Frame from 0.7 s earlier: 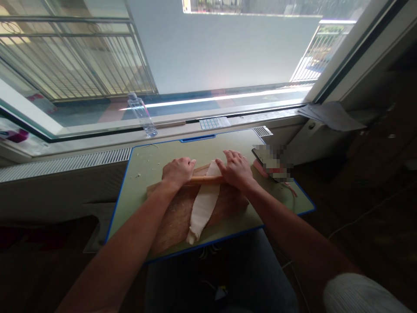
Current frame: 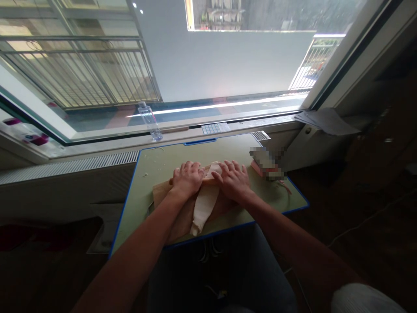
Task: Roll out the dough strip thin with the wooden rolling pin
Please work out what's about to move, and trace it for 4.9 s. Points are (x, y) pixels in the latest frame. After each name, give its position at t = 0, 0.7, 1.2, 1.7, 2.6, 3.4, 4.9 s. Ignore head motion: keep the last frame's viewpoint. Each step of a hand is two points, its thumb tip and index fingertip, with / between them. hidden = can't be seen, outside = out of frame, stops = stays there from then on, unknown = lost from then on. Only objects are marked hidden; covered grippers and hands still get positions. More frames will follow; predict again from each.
wooden rolling pin: (208, 182) (208, 171) (208, 174) (209, 182) (207, 172) (207, 168) (203, 189)
left hand: (203, 169)/(199, 167) (201, 152)/(198, 157) (201, 158)/(201, 157) (201, 171)/(200, 166) (198, 156)/(199, 155) (195, 146)/(194, 147) (195, 177)/(191, 173)
right hand: (214, 173)/(219, 162) (214, 150)/(221, 149) (216, 156)/(223, 151) (217, 173)/(222, 162) (213, 152)/(219, 150) (212, 140)/(219, 141) (218, 180)/(219, 182)

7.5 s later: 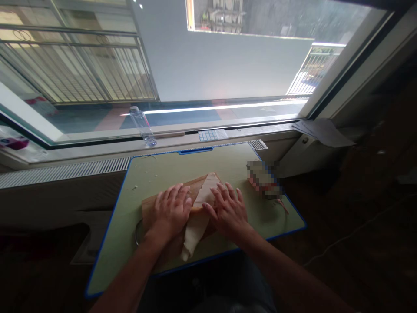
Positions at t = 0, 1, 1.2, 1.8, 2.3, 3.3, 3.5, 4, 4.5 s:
wooden rolling pin: (197, 210) (196, 202) (195, 199) (197, 201) (198, 200) (197, 191) (198, 194) (196, 207) (204, 193)
left hand: (188, 198)/(188, 188) (186, 190)/(185, 183) (186, 184)/(184, 185) (187, 188)/(185, 184) (187, 188)/(186, 184) (191, 173)/(186, 179) (191, 177)/(188, 177) (190, 195)/(188, 187) (199, 177)/(200, 170)
right hand: (205, 202)/(211, 187) (202, 188)/(209, 174) (200, 182)/(208, 170) (204, 186)/(210, 173) (204, 185)/(210, 171) (202, 169)/(210, 162) (203, 175)/(211, 165) (208, 199)/(213, 186) (213, 192)/(219, 179)

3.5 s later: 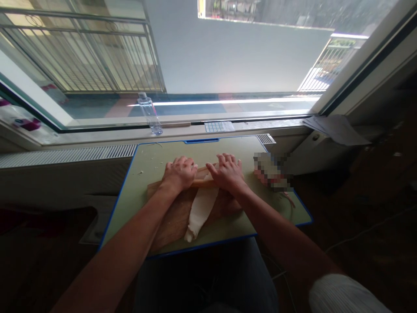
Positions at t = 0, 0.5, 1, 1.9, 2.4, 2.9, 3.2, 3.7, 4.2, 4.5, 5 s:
wooden rolling pin: (202, 183) (200, 195) (209, 182) (212, 179) (212, 179) (207, 183) (202, 184) (207, 180) stops
left hand: (196, 166)/(193, 166) (195, 183)/(193, 175) (204, 166)/(205, 160) (214, 157)/(214, 154) (213, 156)/(213, 153) (203, 164)/(205, 159) (198, 169)/(201, 163) (205, 163)/(207, 156) (211, 158)/(212, 152) (211, 158)/(212, 152) (207, 159)/(209, 153)
right hand: (208, 164)/(217, 155) (213, 188)/(218, 176) (217, 181)/(224, 170) (213, 179)/(223, 165) (213, 178)/(224, 164) (213, 182)/(219, 169) (208, 187)/(214, 173) (214, 177)/(219, 166) (214, 173)/(221, 162) stops

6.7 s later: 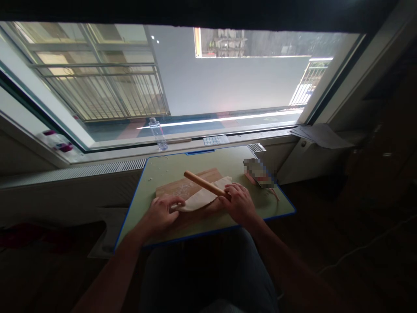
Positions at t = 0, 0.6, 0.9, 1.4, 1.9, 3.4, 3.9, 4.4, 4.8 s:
wooden rolling pin: (209, 186) (216, 185) (202, 187) (193, 183) (195, 185) (196, 186) (196, 186) (195, 183) (196, 186)
pale dough strip: (203, 197) (207, 205) (209, 208) stops
left hand: (176, 211)/(184, 205) (184, 180)/(188, 173) (178, 176)/(182, 174) (184, 178)/(181, 182) (184, 176)/(186, 174) (186, 181)/(186, 178) (187, 180)/(187, 178) (186, 174)/(186, 177) (188, 180)/(187, 176)
right hand: (221, 196)/(222, 193) (228, 195)/(229, 192) (218, 194)/(219, 190) (197, 181)/(199, 178) (200, 173)/(201, 171) (203, 173)/(206, 175) unknown

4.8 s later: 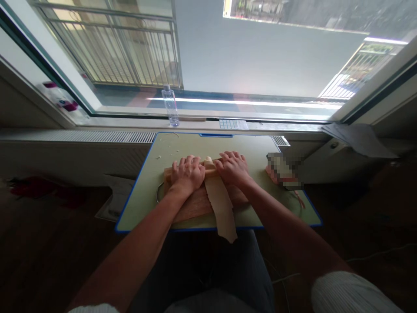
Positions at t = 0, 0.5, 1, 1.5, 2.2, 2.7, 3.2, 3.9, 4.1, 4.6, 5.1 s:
wooden rolling pin: (208, 173) (211, 181) (209, 173) (207, 171) (207, 169) (207, 171) (210, 180) (206, 173) (206, 170) (206, 170) (209, 173)
left hand: (200, 165)/(199, 160) (202, 178)/(199, 166) (202, 164)/(198, 156) (203, 160)/(199, 154) (198, 154)/(200, 151) (198, 159)/(199, 153) (200, 172)/(199, 165) (200, 160)/(199, 153) (198, 155)/(198, 149) (199, 155)/(199, 151) (200, 168)/(199, 159)
right hand: (217, 161)/(219, 155) (222, 173)/(224, 164) (218, 162)/(218, 154) (214, 157)/(217, 153) (217, 151)/(218, 151) (218, 155)/(221, 150) (225, 171)/(226, 161) (219, 159)/(221, 152) (215, 158)/(216, 153) (216, 157)/(218, 152) (224, 166)/(226, 158)

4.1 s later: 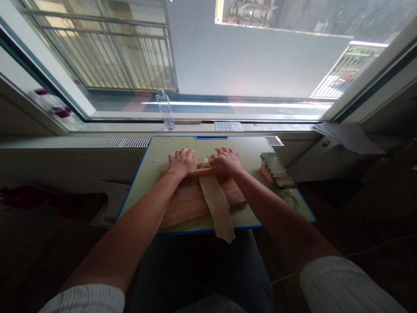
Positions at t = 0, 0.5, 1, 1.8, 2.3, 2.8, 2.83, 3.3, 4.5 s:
left hand: (194, 157)/(194, 152) (194, 158)/(194, 154) (196, 170)/(195, 161) (197, 171)/(195, 162) (195, 157)/(193, 162) (194, 160)/(192, 165) (194, 160)/(192, 165) (194, 158)/(191, 166) (198, 174)/(195, 164)
right hand: (211, 160)/(212, 155) (211, 159)/(213, 154) (219, 168)/(221, 159) (220, 169)/(220, 162) (214, 157)/(217, 158) (215, 159)/(217, 161) (215, 160)/(217, 162) (213, 158)/(216, 160) (217, 172)/(219, 165)

